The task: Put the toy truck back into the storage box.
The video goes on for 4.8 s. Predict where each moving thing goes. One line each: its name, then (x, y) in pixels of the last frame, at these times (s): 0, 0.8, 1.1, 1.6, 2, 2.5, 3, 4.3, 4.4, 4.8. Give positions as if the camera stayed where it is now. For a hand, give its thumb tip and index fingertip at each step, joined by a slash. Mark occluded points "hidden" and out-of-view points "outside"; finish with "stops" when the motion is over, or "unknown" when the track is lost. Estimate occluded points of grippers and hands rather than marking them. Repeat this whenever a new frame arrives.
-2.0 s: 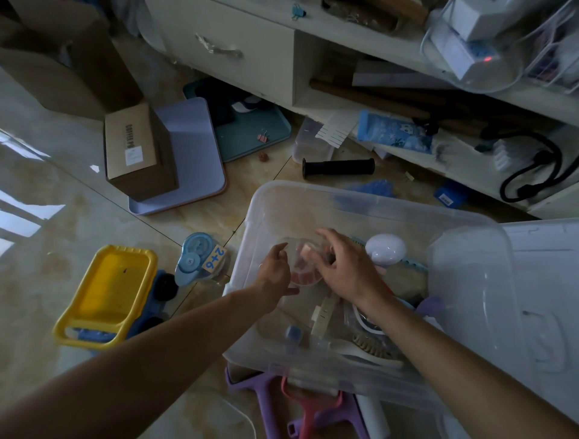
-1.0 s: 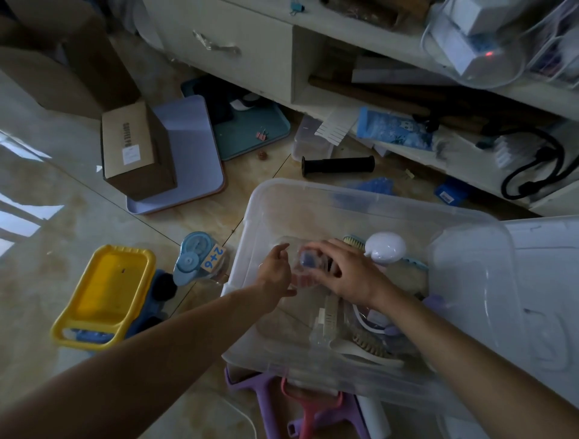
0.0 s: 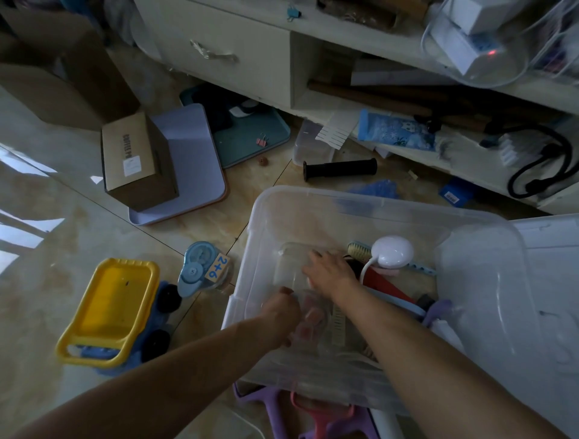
small clear round container with pink pieces: (310, 317) (311, 301) (309, 293) (309, 316) (307, 308) (306, 298) (309, 292) (317, 283) (322, 276) (344, 249)
small pink cube in clear case: hidden (305, 254) (283, 259) (283, 259) (280, 260) (299, 264) hidden hidden hidden hidden
left hand: (294, 299)/(298, 299) (290, 278)/(299, 278) (287, 275)/(296, 269) (295, 308)/(285, 294) (299, 307)/(291, 306) (303, 294)/(291, 289) (310, 285)/(283, 271) (319, 307)/(311, 254) (328, 297)/(315, 241) (359, 272)/(330, 196)
right hand: (310, 272)/(309, 268) (307, 253)/(307, 245) (316, 298)/(303, 287) (322, 256)/(315, 252) (284, 264)/(278, 250) (295, 274)/(294, 268) (325, 285)/(312, 272) (326, 275)/(324, 262) (334, 266)/(330, 251) (353, 229)/(349, 211)

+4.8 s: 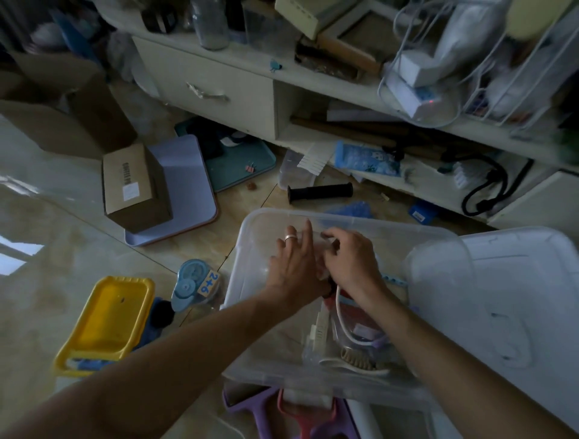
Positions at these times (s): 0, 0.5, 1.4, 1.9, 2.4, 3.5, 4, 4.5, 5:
small clear round container with pink pieces: (320, 260) (205, 200) (235, 248) (230, 249) (225, 250) stops
white gooseneck desk lamp: (353, 337) (353, 337) (353, 337) (353, 337) (365, 267) (359, 277) (296, 199) (269, 193) (285, 238)
left hand: (334, 281)/(308, 216) (229, 231)/(201, 176) (249, 254)/(232, 232) (245, 183)/(246, 160) (368, 319)/(362, 326) (337, 244)/(344, 261) (263, 167)/(279, 199) (251, 163)/(223, 198) (278, 234)/(259, 246)
right hand: (328, 244)/(325, 228) (237, 197)/(236, 177) (276, 264)/(269, 261) (376, 246)/(374, 253) (389, 330)/(388, 313) (391, 333)/(379, 327) (332, 297)/(323, 292) (265, 232)/(275, 224) (280, 246)/(290, 188)

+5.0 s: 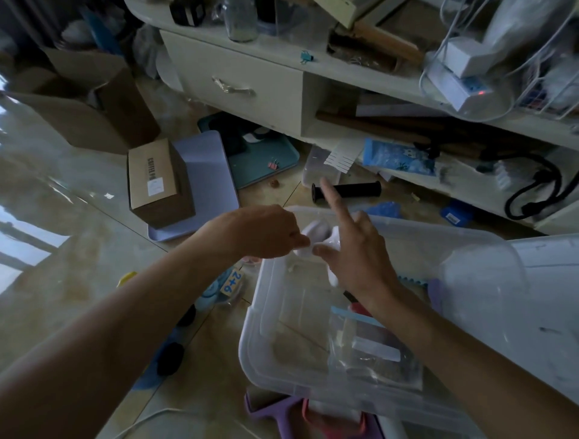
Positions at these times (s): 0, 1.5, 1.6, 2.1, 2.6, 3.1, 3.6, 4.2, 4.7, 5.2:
white gooseneck desk lamp: (320, 239) (200, 233) (201, 237) (209, 245) stops
left hand: (311, 235)/(289, 246) (209, 230)/(192, 234) (210, 232)/(195, 242) (205, 251)/(189, 243) (194, 258)/(197, 263) (189, 257)/(193, 254) (197, 256)/(197, 254) (192, 260)/(202, 256) (188, 260)/(193, 255) (196, 262)/(201, 257)
right hand: (312, 248)/(326, 185) (331, 245)/(323, 236) (335, 249)/(327, 241) (336, 256)/(327, 251) (333, 255)/(325, 250) (332, 255)/(325, 252) (335, 254)/(327, 250) (335, 254)/(327, 250) (333, 255)/(326, 252) (313, 260)/(303, 256)

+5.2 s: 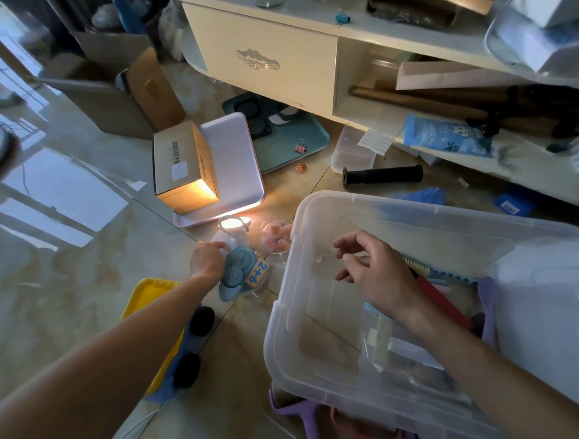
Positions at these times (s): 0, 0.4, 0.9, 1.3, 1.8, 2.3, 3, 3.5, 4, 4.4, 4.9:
clear zip bag with blue seal: (412, 353) (412, 353) (412, 353) (412, 353) (412, 353) (412, 353) (412, 353) (412, 353) (428, 360) (373, 299) (379, 309)
left hand: (221, 249)/(226, 244) (210, 250)/(215, 247) (204, 250)/(209, 249) (210, 258)/(222, 244) (220, 257)/(221, 242) (214, 255)/(218, 245) (204, 248)/(209, 236) (316, 241)/(330, 228) (399, 336)/(380, 311) (364, 268)/(369, 261) (367, 278)/(376, 270)
right hand: (347, 252)/(336, 247) (332, 257)/(320, 253) (344, 260)/(331, 255) (358, 263)/(347, 260) (360, 262)/(350, 258) (360, 259)/(349, 257) (368, 261)/(358, 258) (404, 286)/(395, 273) (419, 311)/(402, 271) (408, 289)/(405, 295) (404, 292)/(400, 283)

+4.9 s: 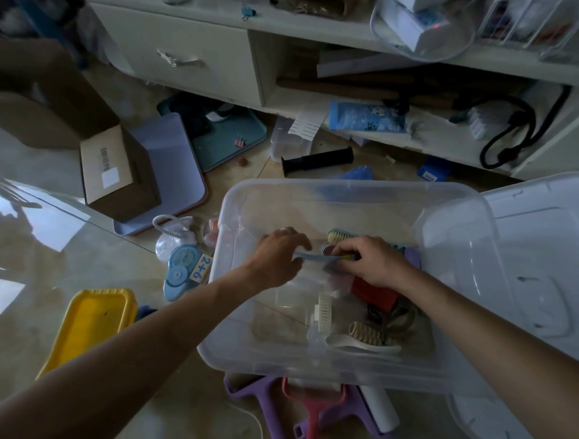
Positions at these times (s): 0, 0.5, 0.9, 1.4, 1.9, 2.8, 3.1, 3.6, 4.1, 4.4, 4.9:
clear zip bag with blue seal: (312, 282) (303, 276) (324, 271) (329, 270) (294, 288) (293, 286) (296, 280) (291, 270) (286, 251) (295, 254) (300, 273)
left hand: (300, 256)/(308, 248) (325, 243)/(324, 236) (331, 251)/(329, 249) (298, 276)/(300, 270) (313, 286)/(311, 282) (312, 281)/(312, 278) (316, 289)/(304, 283) (288, 241)/(290, 240) (265, 203)/(266, 207) (289, 225)/(272, 210) (310, 299)/(296, 295)
right hand: (332, 263)/(329, 256) (331, 247)/(329, 245) (338, 249)/(337, 250) (364, 238)/(364, 239) (298, 263)/(305, 278) (309, 265)/(311, 266) (317, 259)/(316, 264) (294, 246)/(295, 241) (321, 279)/(329, 277) (312, 296)/(324, 297) (301, 260)/(307, 271)

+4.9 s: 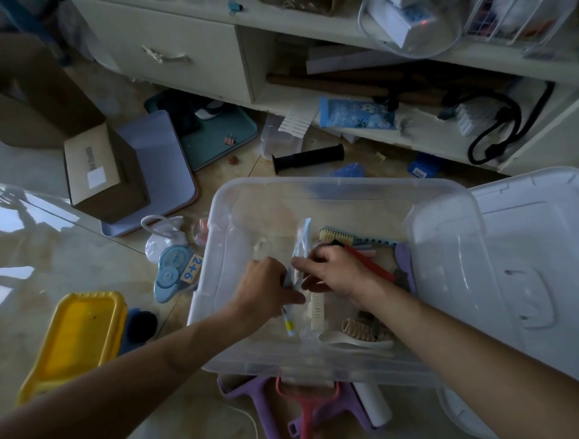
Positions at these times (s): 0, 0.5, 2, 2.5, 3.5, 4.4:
clear zip bag with blue seal: (291, 272) (265, 256) (276, 272) (274, 267) (288, 288) (287, 281)
bunch of pastel plastic spoons: (358, 251) (358, 251) (335, 256) (339, 254) (299, 282) (286, 265)
left hand: (302, 297)/(288, 294) (252, 262)/(251, 246) (267, 284)/(274, 271) (265, 284)/(273, 267) (286, 292)/(275, 266) (277, 281)/(270, 271)
right hand: (293, 259)/(298, 269) (310, 249)/(307, 256) (351, 266)/(346, 249) (353, 265)/(353, 248) (283, 261)/(301, 308) (283, 270)/(293, 269)

